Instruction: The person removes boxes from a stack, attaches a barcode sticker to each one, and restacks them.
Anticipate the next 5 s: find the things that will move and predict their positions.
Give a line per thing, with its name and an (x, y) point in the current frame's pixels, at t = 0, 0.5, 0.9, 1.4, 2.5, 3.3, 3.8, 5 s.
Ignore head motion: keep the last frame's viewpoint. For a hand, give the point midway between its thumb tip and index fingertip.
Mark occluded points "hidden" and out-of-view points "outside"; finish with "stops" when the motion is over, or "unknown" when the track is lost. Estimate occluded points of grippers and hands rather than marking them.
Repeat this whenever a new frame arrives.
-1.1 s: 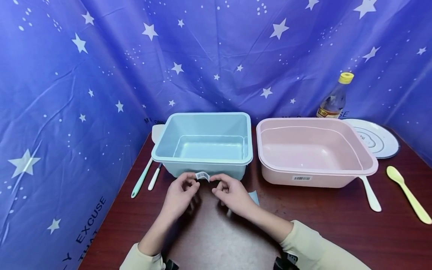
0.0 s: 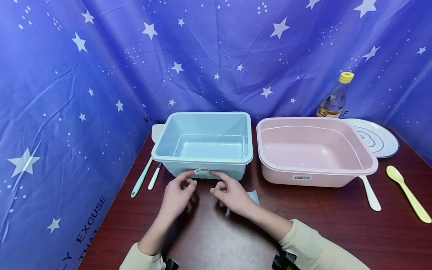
left hand: (198, 178) (201, 179) (201, 179) (205, 182) (262, 179) (271, 171) (274, 165) (276, 154)
right hand: (212, 181) (212, 181) (216, 184) (217, 187) (282, 168) (357, 146) (366, 152) (371, 155)

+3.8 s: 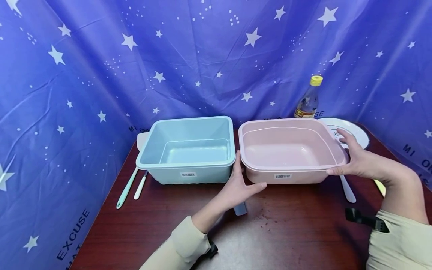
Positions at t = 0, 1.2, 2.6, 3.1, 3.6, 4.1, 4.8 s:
pink plastic box: (292, 150) (293, 150) (296, 117) (266, 114) (239, 115) (211, 115) (190, 118)
left hand: (254, 166) (255, 155) (236, 135) (211, 127) (189, 127) (165, 127) (143, 131)
right hand: (336, 148) (341, 151) (360, 129) (325, 125) (293, 121) (263, 119) (240, 124)

